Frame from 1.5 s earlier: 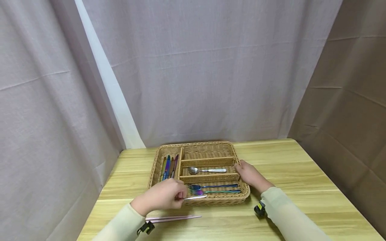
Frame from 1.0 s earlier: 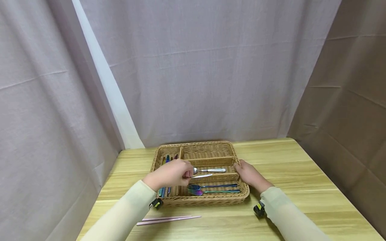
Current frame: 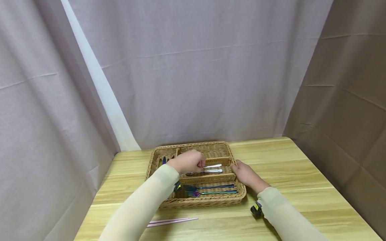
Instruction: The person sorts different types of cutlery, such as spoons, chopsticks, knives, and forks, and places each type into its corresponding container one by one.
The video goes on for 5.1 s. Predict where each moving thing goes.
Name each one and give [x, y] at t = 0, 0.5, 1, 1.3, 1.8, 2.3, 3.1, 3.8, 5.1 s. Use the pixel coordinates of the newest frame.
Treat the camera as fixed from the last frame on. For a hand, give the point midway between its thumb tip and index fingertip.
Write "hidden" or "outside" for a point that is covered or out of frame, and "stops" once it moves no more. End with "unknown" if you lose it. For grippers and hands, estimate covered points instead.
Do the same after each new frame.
large silver spoon: [202, 168] [203, 172] [203, 174] [203, 175] hidden hidden hidden [198, 176] [198, 176]
left hand: [205, 165] [206, 168] [205, 168] [205, 169] [208, 171] [207, 171] [201, 178] [190, 204] [174, 222]

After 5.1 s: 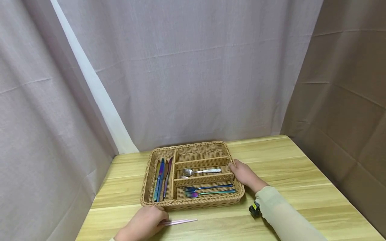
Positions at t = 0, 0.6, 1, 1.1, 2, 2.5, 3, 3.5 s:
pink chopstick: [164, 222] [166, 225] [167, 223] [168, 223] [169, 197] [176, 176] [181, 159] hidden
left hand: [173, 223] [176, 224] [178, 223] [178, 223] [178, 197] [190, 175] [197, 158] unknown

